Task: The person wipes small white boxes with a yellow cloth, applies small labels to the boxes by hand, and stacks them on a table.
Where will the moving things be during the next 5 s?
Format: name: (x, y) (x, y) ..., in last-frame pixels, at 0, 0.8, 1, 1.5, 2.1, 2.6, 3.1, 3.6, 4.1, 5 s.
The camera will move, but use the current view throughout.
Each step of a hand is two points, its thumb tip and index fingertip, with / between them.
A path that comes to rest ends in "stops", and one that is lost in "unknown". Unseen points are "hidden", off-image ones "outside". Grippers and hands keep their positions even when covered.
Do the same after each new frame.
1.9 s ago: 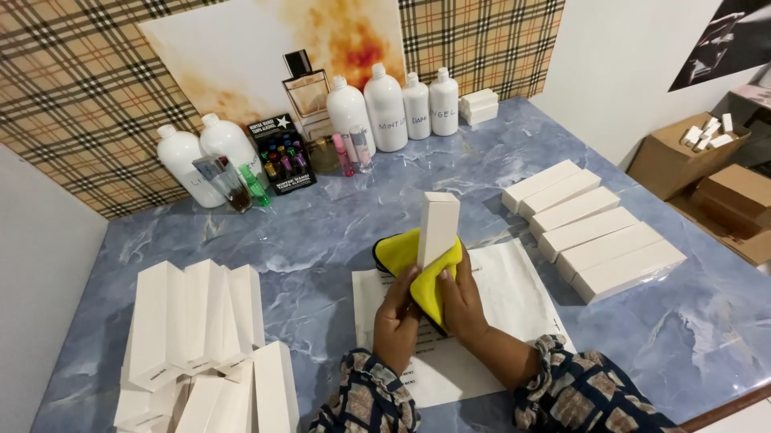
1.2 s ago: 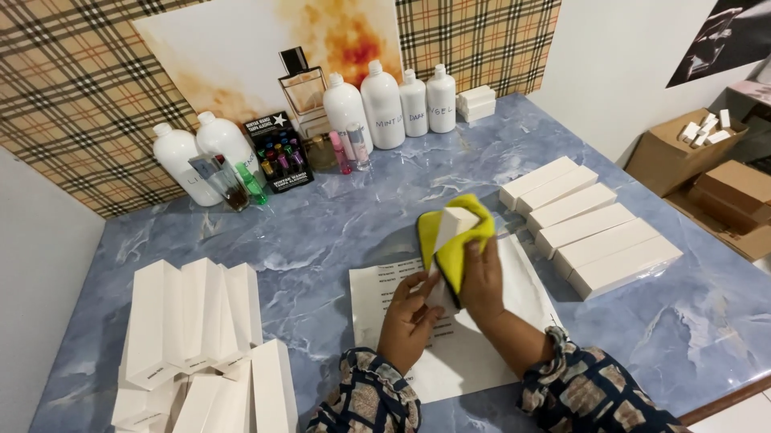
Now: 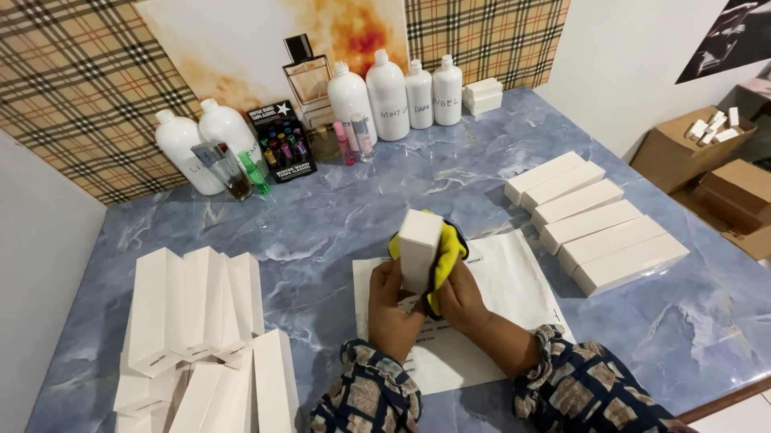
tall white box: (419, 249) (447, 267) (439, 249) (410, 237) (436, 263) (367, 240) (381, 242) (425, 267) (435, 257) (387, 240)
yellow cloth with black trim: (443, 255) (467, 242) (461, 253) (443, 273) (452, 256) (443, 279) (448, 277) (446, 259) (462, 264) (441, 278)
left hand: (423, 299)/(409, 255) (439, 301)/(427, 260) (442, 303)/(426, 273) (418, 288)/(405, 255) (431, 306)/(428, 273) (386, 270)/(394, 254) (415, 280)/(407, 252) (411, 286)/(406, 252) (441, 295)/(423, 257) (395, 282)/(375, 252)
right hand: (436, 274)/(430, 254) (502, 233)/(486, 216) (464, 251)/(467, 222) (430, 272)/(423, 249) (466, 257)/(450, 232) (420, 274)/(407, 243) (436, 261)/(420, 232) (460, 259)/(461, 213) (467, 242)/(439, 225) (402, 299)/(391, 267)

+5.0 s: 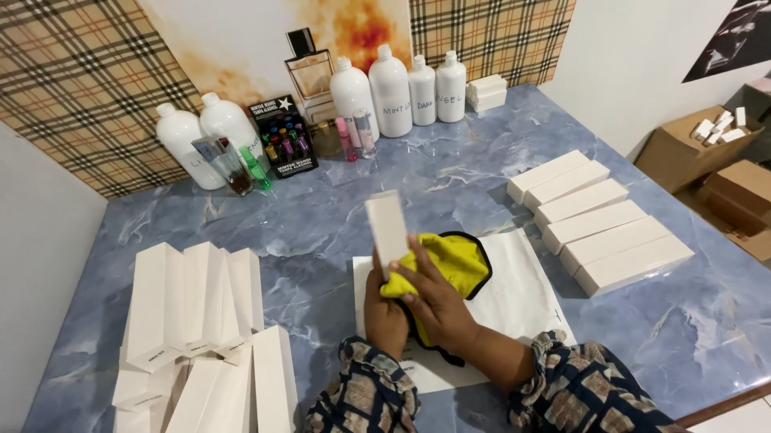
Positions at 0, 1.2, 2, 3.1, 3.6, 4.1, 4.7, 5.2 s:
tall white box: (389, 235) (365, 242) (385, 255) (393, 197) (403, 199) (399, 203) (387, 209) (387, 209)
yellow cloth with black trim: (443, 274) (441, 276) (463, 243) stops
left hand: (397, 278)/(376, 247) (364, 266)/(361, 250) (407, 279)/(396, 258) (398, 235)/(380, 205) (400, 249)/(394, 222) (398, 252)/(390, 226) (365, 249)/(364, 222) (368, 285)/(345, 271)
right hand: (404, 294)/(393, 262) (415, 292)/(397, 266) (422, 289)/(411, 248) (408, 240)/(410, 201) (412, 234)/(419, 212) (413, 241)/(421, 204) (427, 230)/(440, 186) (410, 284)/(407, 264)

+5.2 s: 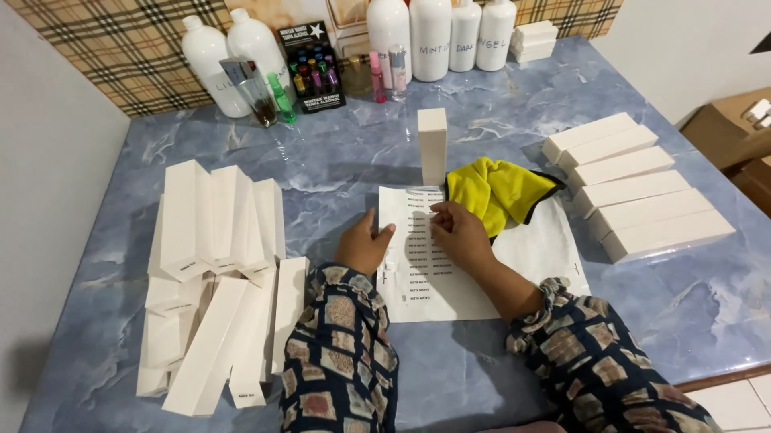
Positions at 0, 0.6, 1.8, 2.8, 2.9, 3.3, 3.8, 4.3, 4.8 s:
small printed label: hidden hidden (419, 220) (420, 218) (427, 209) (430, 202) (425, 205) stops
left hand: (393, 225)/(370, 210) (402, 221)/(360, 189) (406, 217)/(367, 181) (404, 220)/(366, 187) (402, 219)/(364, 187) (398, 210)/(358, 179) (409, 201)/(390, 191) (419, 215)/(387, 189) (406, 210)/(386, 180)
right hand: (434, 230)/(433, 210) (434, 229)/(427, 217) (418, 221)/(417, 217) (423, 217)/(422, 216) (431, 209)/(429, 209) (443, 202)/(435, 203) (440, 203)/(445, 189) stops

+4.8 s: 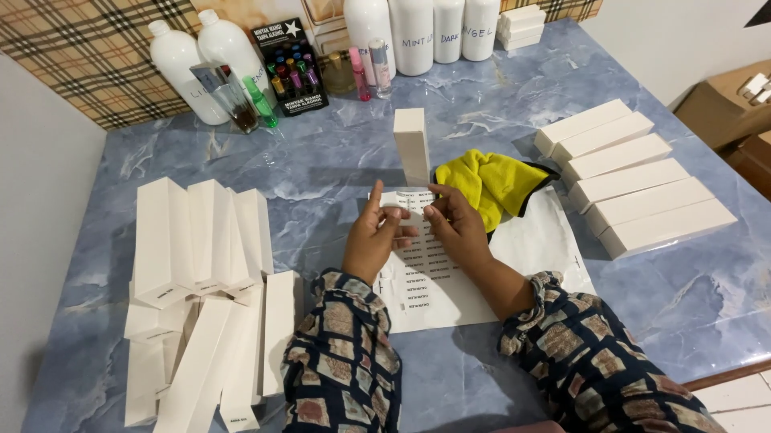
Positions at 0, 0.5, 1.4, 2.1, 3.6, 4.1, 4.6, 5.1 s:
tall white box: (412, 147) (412, 147) (420, 146) (413, 152) (443, 155) (444, 141) (434, 118) (431, 125)
small printed label: (417, 213) (418, 216) (428, 138) (422, 150) hidden hidden hidden hidden
left hand: (395, 214)/(373, 183) (413, 234)/(399, 178) (428, 159)/(379, 112) (424, 166)/(377, 122) (406, 156)/(408, 124) (426, 158)/(422, 133) (400, 150)/(412, 131) (429, 163)/(400, 118)
right hand: (430, 208)/(431, 186) (425, 213)/(430, 184) (465, 140)/(476, 108) (448, 159)/(462, 111) (452, 140)/(469, 111) (444, 147)/(468, 117) (460, 146)/(443, 122) (464, 142)/(458, 124)

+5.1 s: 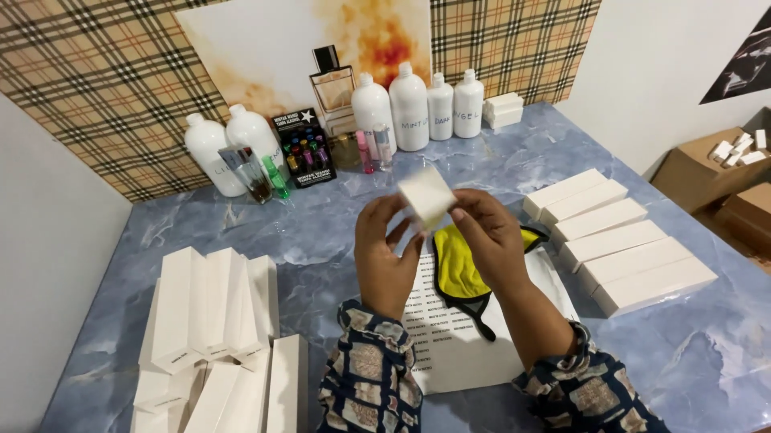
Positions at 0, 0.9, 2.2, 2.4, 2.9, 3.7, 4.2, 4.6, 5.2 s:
tall white box: (426, 197) (443, 198) (440, 213) (431, 210) (364, 244) (267, 396) (266, 384) stops
small printed label: hidden hidden (447, 215) (435, 214) (379, 268) hidden hidden hidden hidden
left hand: (426, 230)/(399, 194) (414, 232)/(425, 214) (424, 229)/(412, 191) (410, 234)/(404, 196) (298, 283)/(308, 240) outside/(246, 432) outside/(262, 409) (457, 310)/(454, 279) (457, 308)/(450, 276)
right hand: (456, 212)/(450, 197) (459, 225)/(466, 207) (447, 222)/(447, 187) (440, 232)/(440, 193) (407, 234)/(381, 208) outside/(266, 411) outside/(276, 394) (445, 299)/(442, 259) (451, 311)/(452, 273)

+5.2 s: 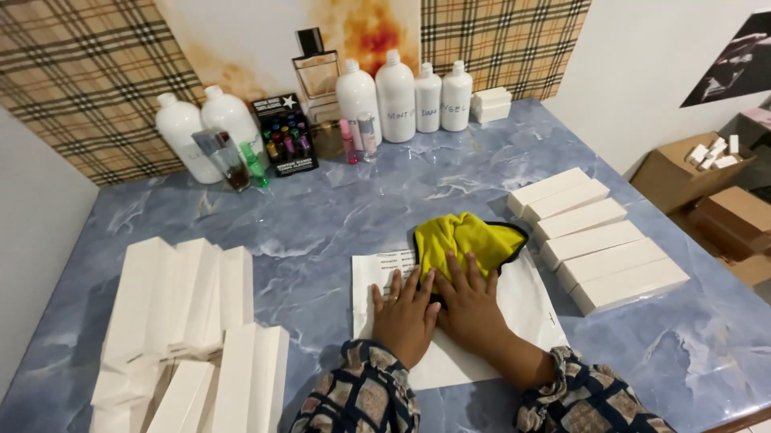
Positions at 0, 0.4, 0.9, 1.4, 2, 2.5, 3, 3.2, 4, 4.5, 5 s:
tall white box: (548, 188) (548, 188) (548, 188) (548, 188) (540, 194) (539, 194) (548, 169) (543, 168) (378, 262) (394, 253) (407, 271)
left hand: (438, 304)/(432, 272) (437, 304)/(433, 272) (433, 324)/(423, 290) (490, 269)/(466, 221) (531, 219)/(502, 198) (529, 223)/(506, 207) (524, 203)/(505, 185) (516, 206)/(496, 180) (385, 289)/(315, 280) (419, 307)/(389, 265) (372, 303)/(371, 259)
right hand: (432, 306)/(434, 268) (432, 306)/(434, 269) (424, 325)/(423, 285) (532, 235)/(518, 205) (580, 172)/(599, 161) (576, 174)/(584, 176) (595, 146)/(606, 145) (594, 148)/(604, 146) (437, 275)/(432, 265) (423, 285)/(420, 274) (424, 303)/(452, 251)

